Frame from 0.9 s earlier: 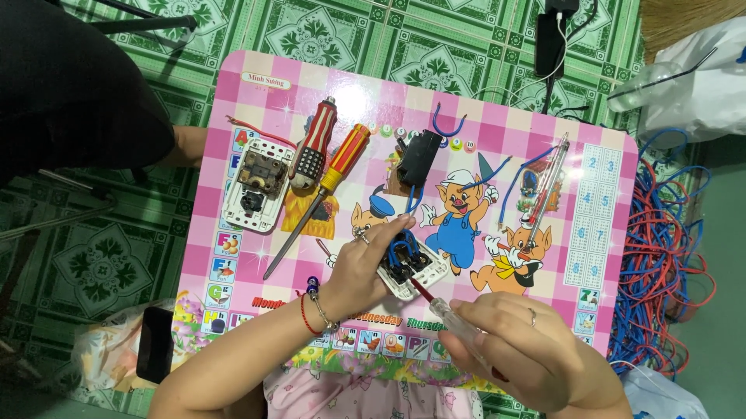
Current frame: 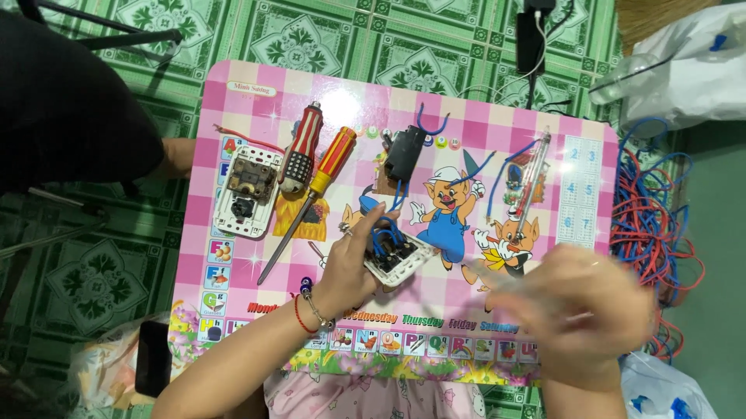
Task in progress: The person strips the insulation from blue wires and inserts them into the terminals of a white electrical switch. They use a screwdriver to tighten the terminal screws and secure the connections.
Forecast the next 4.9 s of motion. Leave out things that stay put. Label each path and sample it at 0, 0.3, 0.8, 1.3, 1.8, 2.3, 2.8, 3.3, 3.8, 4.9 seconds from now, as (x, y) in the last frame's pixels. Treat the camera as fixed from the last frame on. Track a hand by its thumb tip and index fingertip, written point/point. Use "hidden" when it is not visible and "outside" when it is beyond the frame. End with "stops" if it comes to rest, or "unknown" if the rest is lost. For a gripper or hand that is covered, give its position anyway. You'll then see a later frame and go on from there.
clear tester screwdriver with red cap: (501, 283) (632, 124) (600, 164) (599, 179) (540, 199) (528, 216) (518, 231) (539, 239) (441, 254) (432, 253)
white electrical switch with blue wires: (395, 256) (409, 263) (401, 253) (402, 256) (404, 257) (407, 258) (409, 261) (407, 259) (400, 265) (402, 267)
left hand: (401, 266)/(381, 205) (405, 260)/(416, 225) (402, 251)/(411, 216) (404, 255)/(409, 217) (406, 254)/(401, 214) (408, 254)/(405, 215) (405, 252)/(411, 214) (406, 252)/(403, 212) (406, 256)/(403, 217) (407, 256)/(406, 219)
right hand: (509, 284)/(565, 299) (640, 145)/(637, 148) (564, 156)/(596, 159) (585, 182)/(580, 170) (526, 196)/(526, 180) (514, 221)/(510, 202) (501, 232)/(499, 219) (517, 239)/(508, 227) (425, 261)/(418, 258) (426, 263)/(418, 258)

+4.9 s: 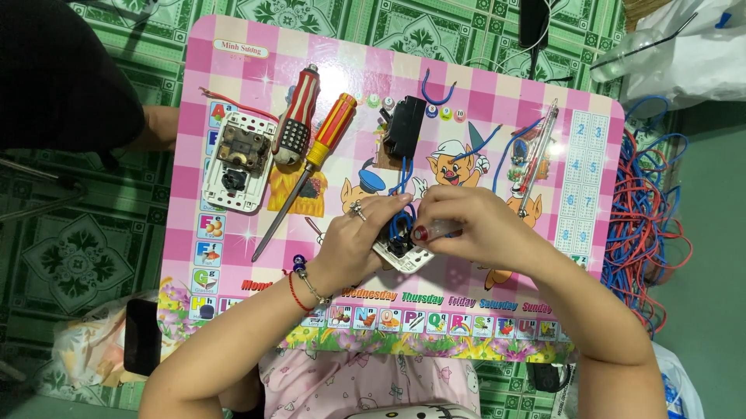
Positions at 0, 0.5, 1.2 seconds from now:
clear tester screwdriver with red cap: (435, 230) (430, 216) (431, 219)
left hand: (407, 234)/(409, 194) (405, 233)/(405, 195) (407, 252)/(403, 200)

